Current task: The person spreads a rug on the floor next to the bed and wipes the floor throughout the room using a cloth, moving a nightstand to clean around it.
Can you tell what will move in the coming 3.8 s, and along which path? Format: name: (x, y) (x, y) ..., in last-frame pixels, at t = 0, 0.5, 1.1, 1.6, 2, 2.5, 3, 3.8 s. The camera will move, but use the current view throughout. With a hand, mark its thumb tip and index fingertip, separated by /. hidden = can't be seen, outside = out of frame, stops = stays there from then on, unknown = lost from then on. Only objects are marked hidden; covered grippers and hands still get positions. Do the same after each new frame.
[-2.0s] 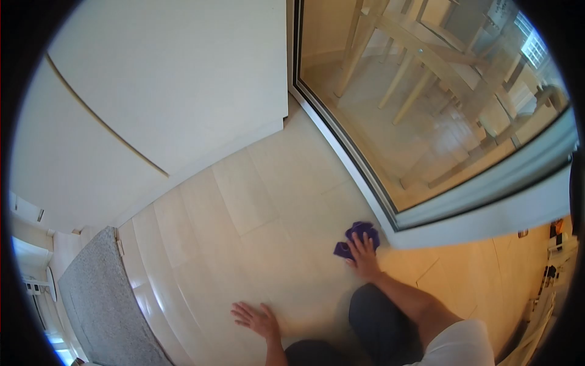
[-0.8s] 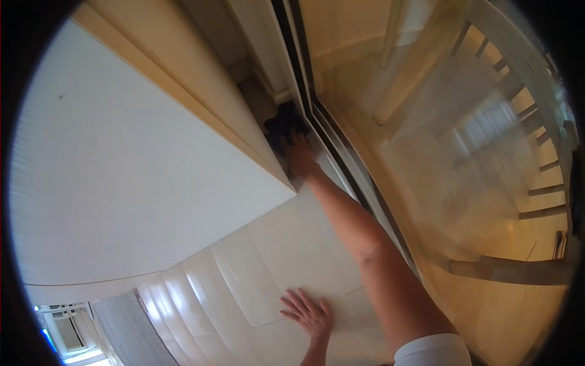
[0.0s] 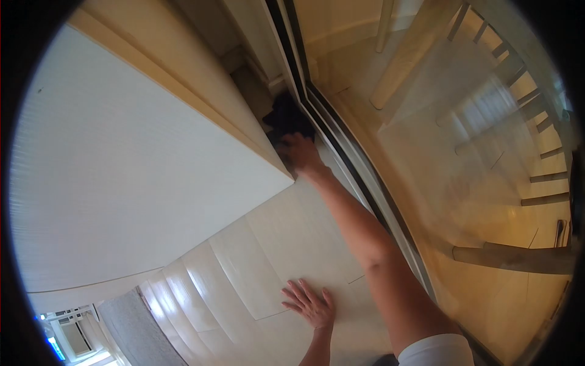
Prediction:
purple cloth: (287, 119) (269, 107) (332, 195) (408, 335) outside hidden hidden hidden
right hand: (292, 160)/(281, 150) (257, 126)/(258, 114) (333, 229)/(335, 218) (403, 349)/(407, 341) unknown

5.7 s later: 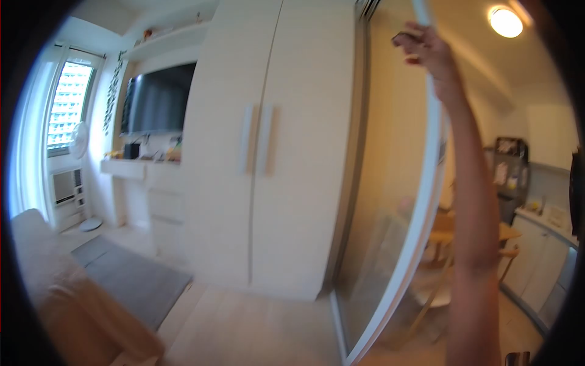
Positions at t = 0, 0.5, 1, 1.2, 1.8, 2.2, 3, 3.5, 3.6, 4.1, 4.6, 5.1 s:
purple cloth: hidden (278, 362) (208, 341) (243, 342) (280, 351) (293, 362) outside (289, 339) outside (322, 322) outside outside
small brown tube: hidden (273, 342) (93, 293) (53, 261) (43, 278) (53, 278) hidden hidden hidden hidden hidden hidden

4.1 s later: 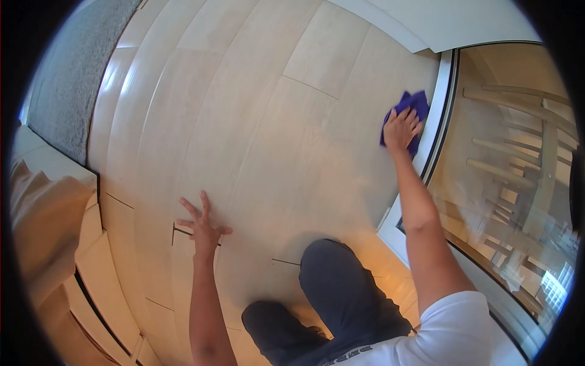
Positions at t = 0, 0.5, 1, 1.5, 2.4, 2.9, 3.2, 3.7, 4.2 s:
purple cloth: (406, 119) (333, 249) (234, 288) (202, 128) (256, 235) (171, 312) (160, 279) (167, 247) (143, 321)
left hand: (228, 233)/(203, 191) (230, 233)/(202, 195) (201, 275)/(173, 276) (214, 320)/(180, 313) (211, 322)/(180, 312) (212, 322)/(180, 314) (210, 320)/(180, 314) (220, 341)/(198, 346) (217, 343)/(196, 345)
right hand: (389, 111)/(404, 105) (327, 259)/(325, 242) (227, 290)/(215, 285) (187, 129)/(190, 111) (244, 232)/(246, 218) (170, 307)/(162, 307) (167, 285)/(157, 277) (172, 253)/(163, 242) (150, 323)/(141, 319)

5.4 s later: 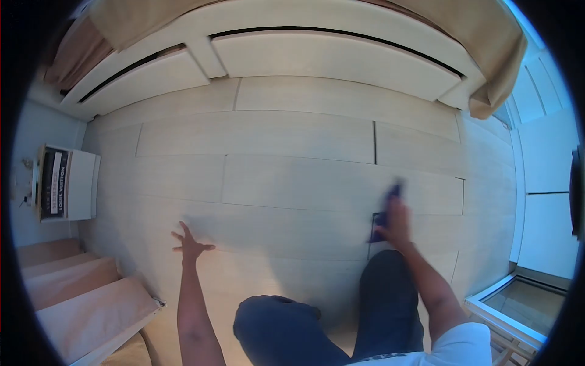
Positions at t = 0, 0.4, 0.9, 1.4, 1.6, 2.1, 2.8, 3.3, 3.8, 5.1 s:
purple cloth: (388, 210) (273, 150) (296, 180) (210, 94) (203, 95) (129, 118) (125, 119) (93, 127) (95, 148) (77, 231)
left hand: (216, 246)/(180, 218) (206, 255)/(177, 225) (207, 255)/(177, 227) (204, 249)/(178, 226) (155, 210)/(138, 209) (119, 189)/(113, 207) stops
right hand: (373, 228)/(389, 203) (258, 170)/(269, 147) (285, 204)/(290, 173) (201, 106)/(215, 82) (194, 101)/(209, 81) (127, 136)/(127, 120) (124, 128)/(123, 116) (89, 134)/(89, 128) (99, 153)/(94, 154) (80, 243)/(75, 231)

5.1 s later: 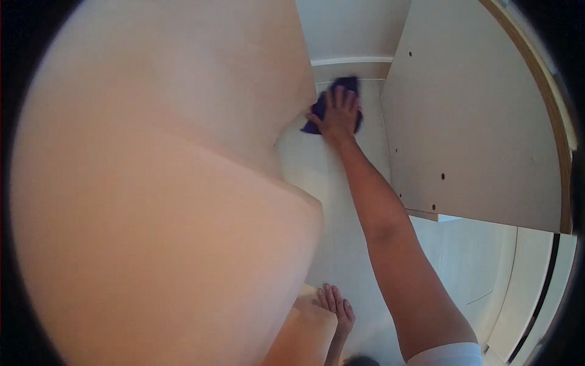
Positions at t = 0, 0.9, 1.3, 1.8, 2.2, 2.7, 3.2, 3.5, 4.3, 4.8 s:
purple cloth: (335, 106) (498, 215) (505, 207) (515, 195) (524, 183) (494, 128) (426, 80) (492, 114) (542, 232) (535, 204)
white nightstand with wooden top: (480, 128) (480, 128) (481, 120) (473, 127) (469, 140) (444, 124) (444, 124) (444, 124) (503, 143) (512, 137)
left hand: (345, 302)/(333, 288) (357, 295)/(342, 280) (464, 193)/(452, 167) (444, 193)/(434, 201) (426, 204)/(404, 197) (390, 173)/(342, 160) (373, 134)/(324, 125) (373, 150)/(324, 139) (393, 186)/(371, 163) (434, 177)/(422, 151)
right hand: (306, 118)/(329, 92) (492, 220)/(501, 210) (525, 162)/(518, 151) (520, 167)/(511, 158) (525, 187)/(520, 180) (487, 125)/(492, 120) (426, 93)/(420, 82) (484, 115)/(490, 109) (542, 225)/(548, 199) (535, 192)/(539, 177)

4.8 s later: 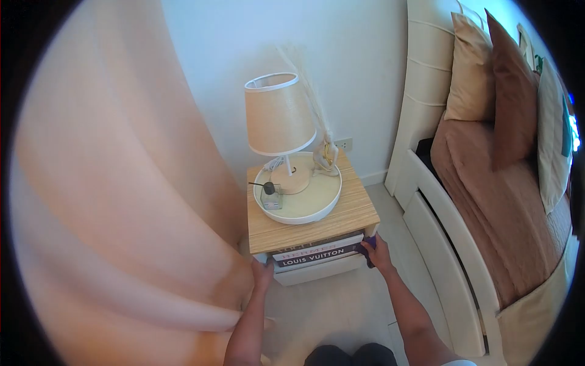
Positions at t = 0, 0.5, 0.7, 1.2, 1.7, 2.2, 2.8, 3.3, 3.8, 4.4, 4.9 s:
purple cloth: (370, 249) (390, 221) (373, 171) (346, 169) (347, 176) (392, 233) (409, 285) (405, 295) (399, 300) (397, 303) (393, 305)
glass reed diffuser bottle: (271, 197) (271, 197) (271, 197) (291, 197) (301, 197) stops
left hand: (270, 258)/(263, 250) (275, 265)/(264, 248) (249, 229)/(225, 210) (298, 206)/(283, 189) (268, 189)/(258, 178) (263, 181)/(261, 173) (256, 165)/(255, 158) (268, 183)/(265, 174) (298, 169)/(287, 165) (294, 161)/(292, 159) (272, 168)/(269, 164)
right hand: (362, 243)/(369, 231) (380, 214)/(383, 204) (357, 157)/(366, 151) (326, 157)/(332, 155) (324, 167)/(330, 157) (387, 217)/(389, 210) (408, 268)/(408, 267) (405, 280)/(405, 280) (397, 286)/(397, 286) (394, 290)/(395, 291) (391, 293)/(391, 293)

